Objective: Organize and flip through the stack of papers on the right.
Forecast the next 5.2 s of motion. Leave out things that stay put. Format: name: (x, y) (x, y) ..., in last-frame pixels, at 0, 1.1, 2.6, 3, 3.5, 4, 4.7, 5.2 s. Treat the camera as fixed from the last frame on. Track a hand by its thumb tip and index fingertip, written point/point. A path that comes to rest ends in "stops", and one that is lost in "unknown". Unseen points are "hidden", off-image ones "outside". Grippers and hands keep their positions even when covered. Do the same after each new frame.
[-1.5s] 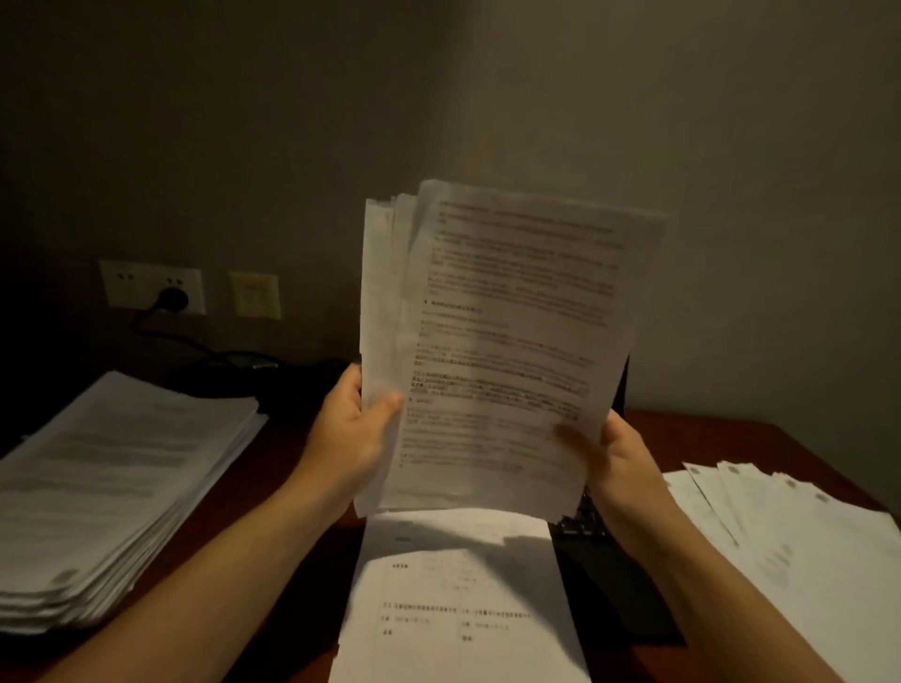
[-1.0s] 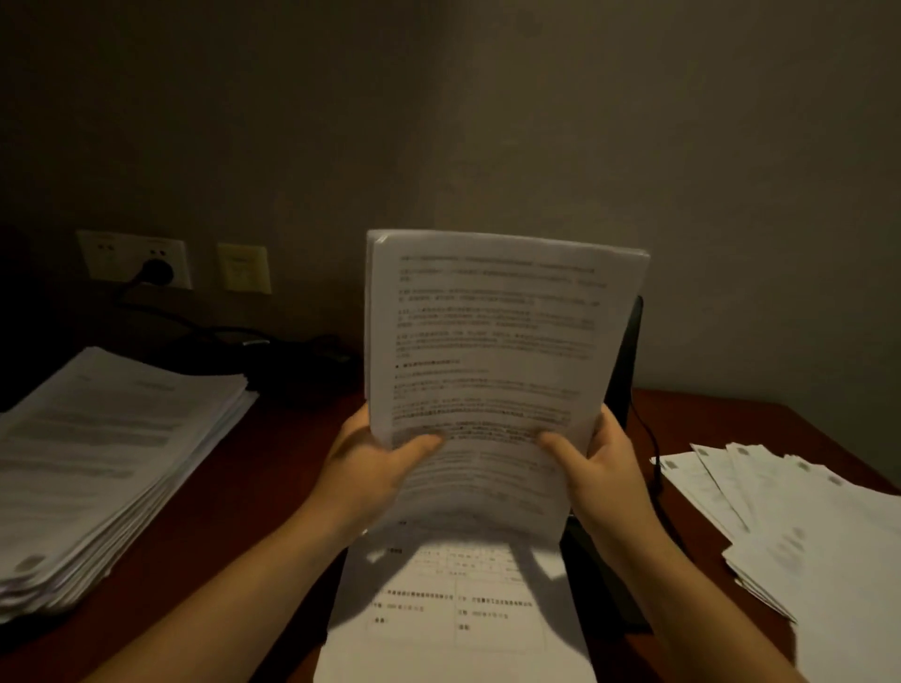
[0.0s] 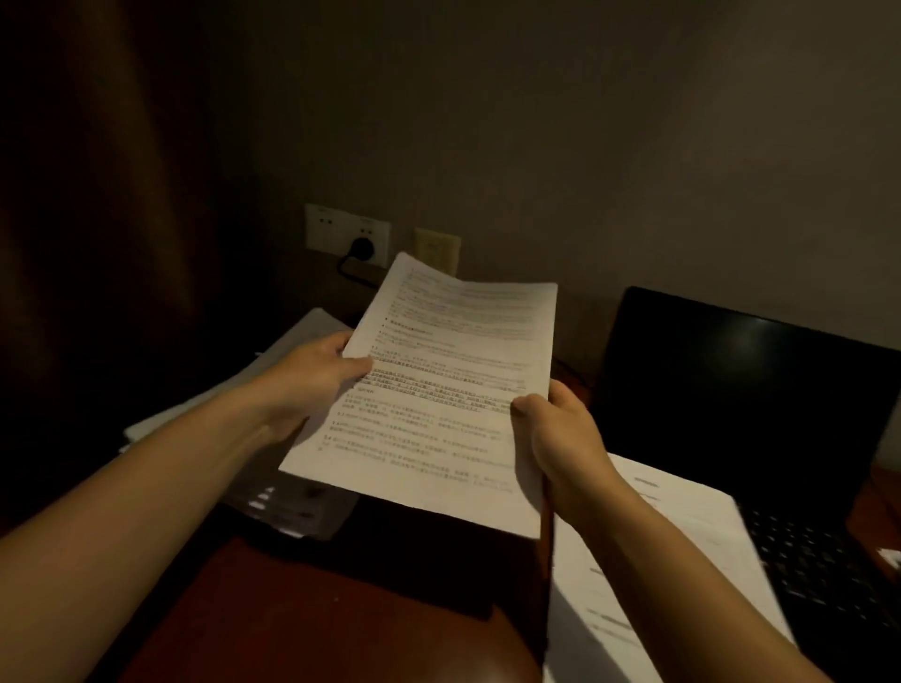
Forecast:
bundle of printed text pages: (443, 387) (306, 410) hidden hidden hidden hidden (317, 393) (317, 393)
bundle of contract pages with blank backs: outside outside outside outside outside outside outside (674, 619)
left hand: (373, 361)/(383, 349) (262, 388)/(260, 349) outside outside outside outside (701, 450)/(706, 387) outside/(645, 560)
right hand: (518, 399)/(508, 382) (340, 424)/(373, 416) outside outside outside outside (870, 595)/(846, 595) (743, 669)/(741, 588)

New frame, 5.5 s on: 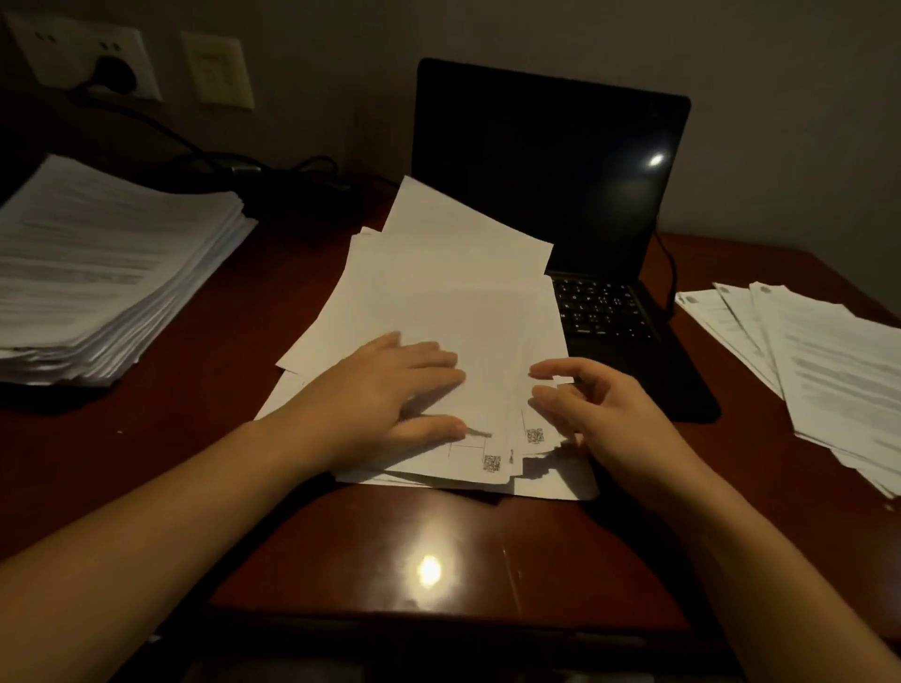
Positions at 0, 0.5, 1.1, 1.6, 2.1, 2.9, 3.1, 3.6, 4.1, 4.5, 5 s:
bundle of contract pages with blank backs: (429, 338) (424, 352) (426, 341) (449, 345) (450, 341) (444, 340) stops
left hand: (468, 419)/(473, 358) (464, 398)/(493, 359) (484, 485)/(485, 362) (459, 398)/(471, 390) (458, 386)/(487, 329) (476, 447)/(493, 385) (455, 392)/(481, 339) (458, 403)/(484, 357) (462, 416)/(477, 376) (471, 451)/(480, 402) (467, 391)/(479, 319)
right hand: (534, 390)/(527, 372) (491, 436)/(523, 363) (515, 455)/(546, 345) (518, 424)/(544, 347) (527, 443)/(546, 355) (517, 417)/(556, 345) (524, 429)/(551, 353) (526, 427)/(555, 353) (524, 427)/(551, 357) (522, 427)/(552, 361) (572, 329)/(529, 396)

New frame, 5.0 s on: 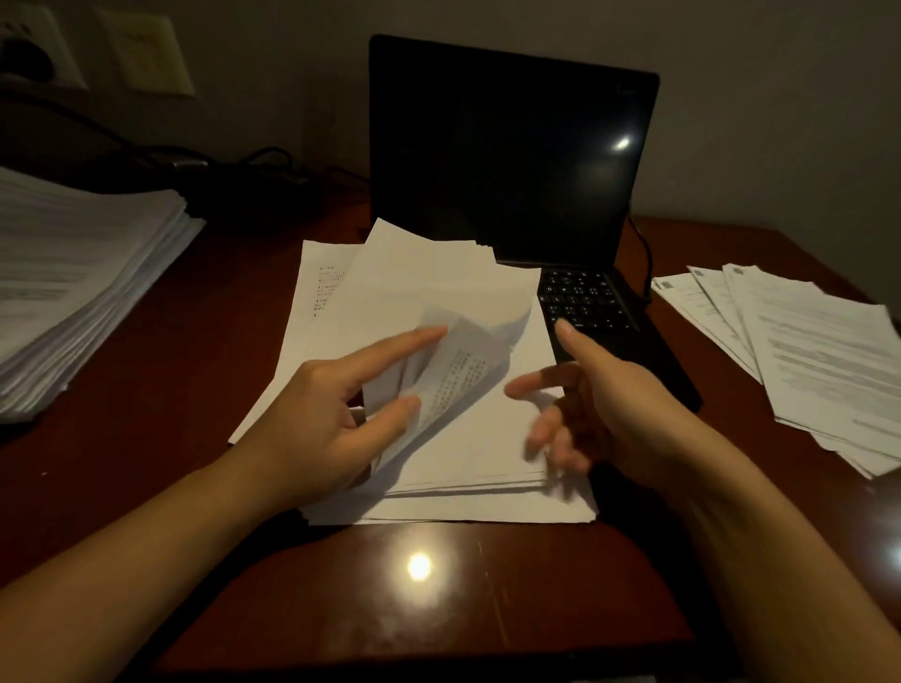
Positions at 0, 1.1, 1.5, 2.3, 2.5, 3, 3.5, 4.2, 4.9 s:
bundle of contract pages with blank backs: (401, 345) (463, 326) (509, 320) (402, 243) (423, 239) (490, 311) (488, 125) (478, 190) (280, 207)
left hand: (439, 402)/(447, 321) (321, 259)/(334, 271) (370, 281)/(389, 290) (273, 57)/(322, 58) (316, 63)/(374, 73) (418, 255)/(414, 250) (389, 43)/(370, 6) (422, 227)/(410, 174) (133, 168)/(78, 81)
right hand: (550, 324)/(508, 397) (530, 321)/(524, 307) (588, 309)/(582, 302) (607, 260)/(590, 278) (588, 273)/(572, 279) (563, 270)/(551, 242) (590, 74)/(618, 40) (517, 203)/(536, 170) (334, 165)/(321, 145)

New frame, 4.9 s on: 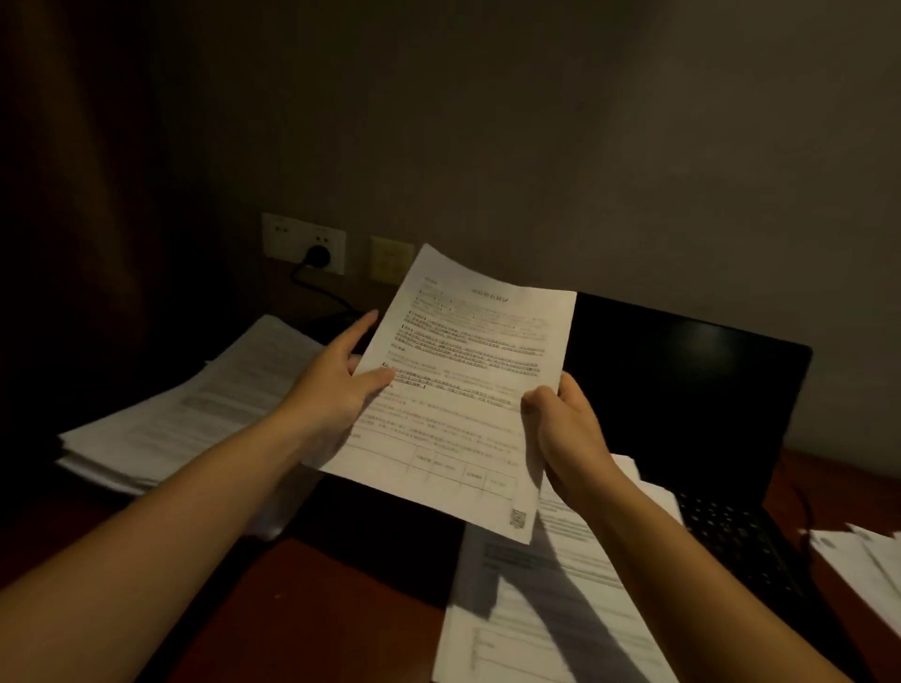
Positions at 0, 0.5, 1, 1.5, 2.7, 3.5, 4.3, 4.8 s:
bundle of contract pages with blank backs: (458, 394) (287, 416) (264, 422) (273, 396) stops
bundle of titled contract pages with QR code: (556, 599) (556, 599) (556, 599) (556, 599) (565, 579) (561, 565) (557, 567) (565, 568)
left hand: (393, 371)/(377, 313) (214, 386)/(218, 340) (186, 394)/(195, 353) (256, 417)/(260, 368) outside/(631, 603) outside/(632, 631) (610, 681)/(629, 625) outside/(643, 631)
right hand: (526, 392)/(521, 377) (360, 413)/(367, 392) (303, 425)/(329, 405) (341, 452)/(353, 419) outside/(704, 627) outside/(697, 602) outside/(750, 634) outside/(717, 599)

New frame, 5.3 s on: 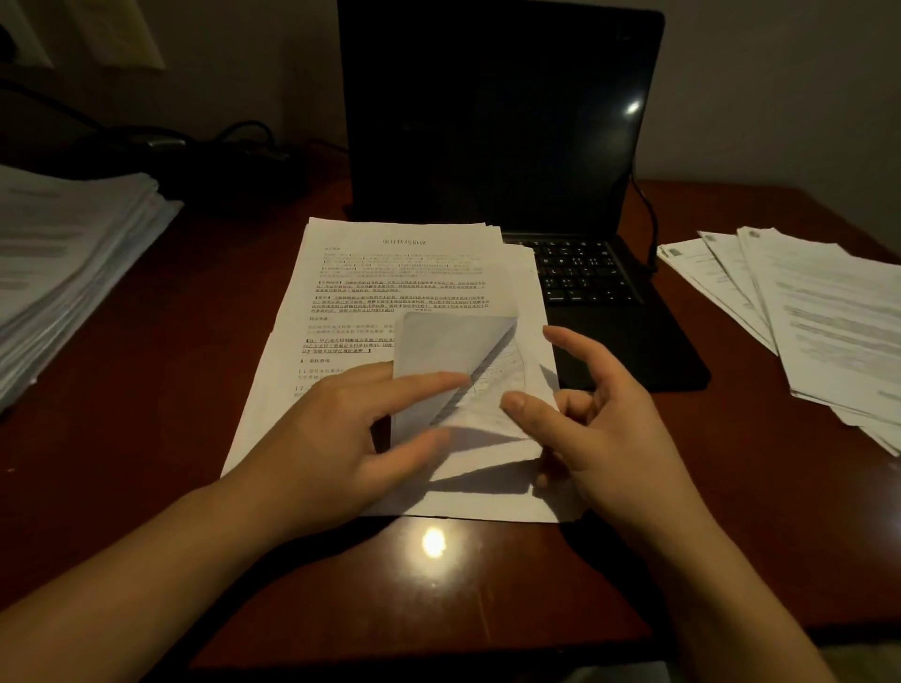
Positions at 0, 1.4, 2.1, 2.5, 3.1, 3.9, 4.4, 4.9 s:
bundle of titled contract pages with QR code: (397, 338) (394, 337) (427, 340) (475, 355) (460, 118) (407, 134) (180, 173) outside
left hand: (451, 437)/(469, 365) (444, 452)/(462, 386) (432, 416)/(432, 292) (438, 446)/(456, 372) (332, 148)/(318, 82) (335, 194)/(301, 124) (53, 164)/(26, 62) outside
right hand: (507, 407)/(546, 319) (499, 424)/(535, 330) (572, 322)/(514, 385) (540, 355)/(529, 347) (560, 184)/(528, 183) (479, 179)/(488, 148) (279, 142)/(276, 105) (46, 259)/(66, 227)

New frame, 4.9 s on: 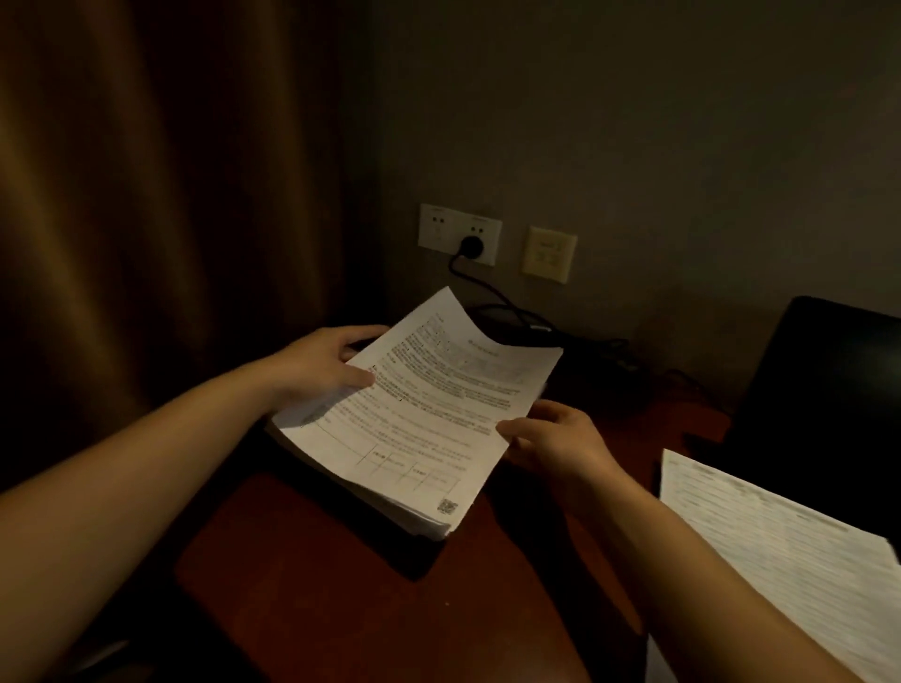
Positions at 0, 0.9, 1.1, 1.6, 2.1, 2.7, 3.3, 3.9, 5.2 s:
bundle of titled contract pages with QR code: (422, 408) (419, 390) stops
bundle of table sheets with red stamp: (788, 570) (788, 570) (788, 570) (788, 570) outside (807, 644) outside outside outside
left hand: (375, 384)/(388, 328) (432, 395)/(437, 337) (544, 447)/(554, 382) (730, 581)/(651, 530) (735, 571)/(729, 572) (707, 545)/(659, 483) outside outside outside
right hand: (500, 432)/(510, 408) (506, 433)/(534, 405) (586, 475)/(611, 444) outside outside outside outside outside outside

